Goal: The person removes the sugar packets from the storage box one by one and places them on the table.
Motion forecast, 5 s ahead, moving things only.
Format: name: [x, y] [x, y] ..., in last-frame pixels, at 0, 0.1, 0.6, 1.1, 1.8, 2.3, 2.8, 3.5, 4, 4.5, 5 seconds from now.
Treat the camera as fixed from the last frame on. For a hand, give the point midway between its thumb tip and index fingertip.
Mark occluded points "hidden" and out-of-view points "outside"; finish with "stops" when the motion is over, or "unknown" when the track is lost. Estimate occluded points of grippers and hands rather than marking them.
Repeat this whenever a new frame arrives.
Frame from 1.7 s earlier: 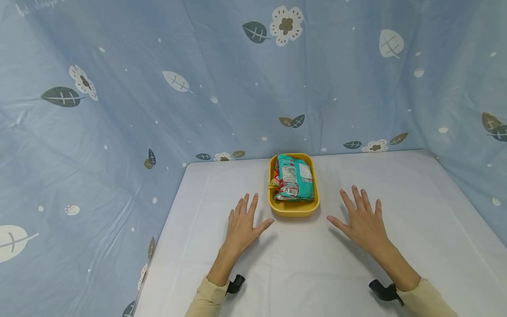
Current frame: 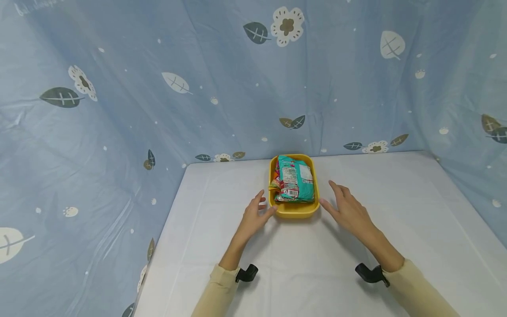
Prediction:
right hand: [326, 192] [325, 191] [322, 187] [318, 180] [312, 170] [305, 167] [300, 169] [295, 172] [295, 172] [293, 170] [293, 167]

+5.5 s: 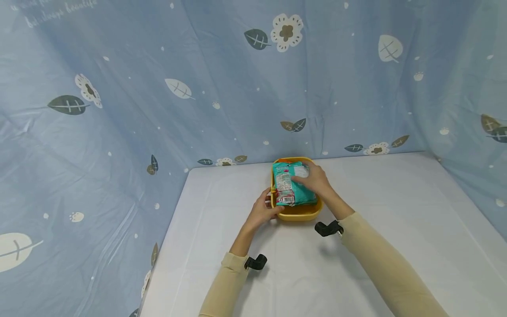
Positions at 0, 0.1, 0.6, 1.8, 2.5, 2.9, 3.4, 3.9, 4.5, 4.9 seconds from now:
teal candy packet: [293, 183] [293, 183] [292, 188] [292, 191] [294, 189] [295, 188] [299, 184] [301, 181] [303, 179] [305, 177]
right hand: [298, 170] [298, 169] [298, 170] [295, 185] [298, 182] [301, 180] [304, 176] [305, 173] [306, 171] [308, 169]

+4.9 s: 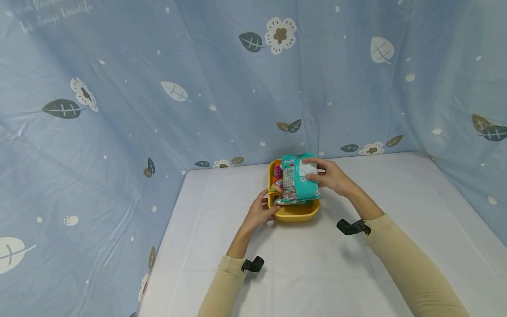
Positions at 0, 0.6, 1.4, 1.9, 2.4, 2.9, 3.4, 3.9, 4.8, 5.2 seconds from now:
teal candy packet: [300, 178] [305, 174] [313, 171] [317, 170] [321, 169] [327, 168] [331, 168] [337, 169] [339, 173] [338, 177]
right hand: [304, 169] [309, 165] [318, 162] [323, 161] [328, 160] [333, 159] [339, 159] [344, 158] [345, 163] [343, 167]

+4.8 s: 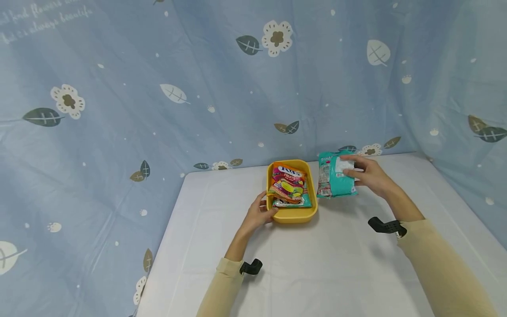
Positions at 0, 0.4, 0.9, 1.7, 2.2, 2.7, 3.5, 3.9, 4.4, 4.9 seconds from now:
teal candy packet: [337, 174] [336, 178] [334, 182] [333, 185] [333, 185] [333, 186] [334, 188] stops
right hand: [342, 164] [341, 168] [338, 171] [338, 173] [337, 173] [336, 174] [336, 181] [336, 184] stops

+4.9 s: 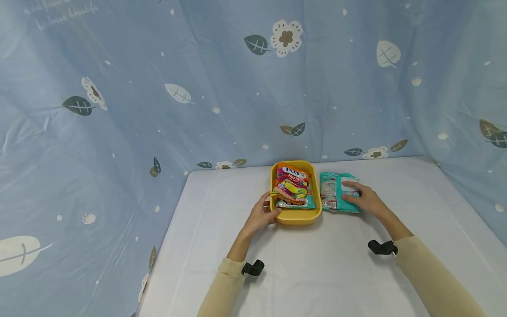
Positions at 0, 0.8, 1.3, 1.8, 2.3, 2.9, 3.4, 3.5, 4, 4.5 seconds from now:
right hand: [343, 190] [343, 192] [344, 193] [346, 194] [345, 194] [338, 190] [329, 187] [326, 186] [317, 185] [310, 182]

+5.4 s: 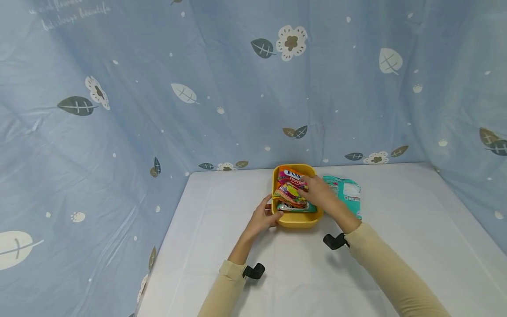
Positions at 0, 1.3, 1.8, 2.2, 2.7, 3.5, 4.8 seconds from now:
right hand: [298, 187] [293, 189] [296, 187] [298, 186] [297, 186] [296, 188] [287, 195]

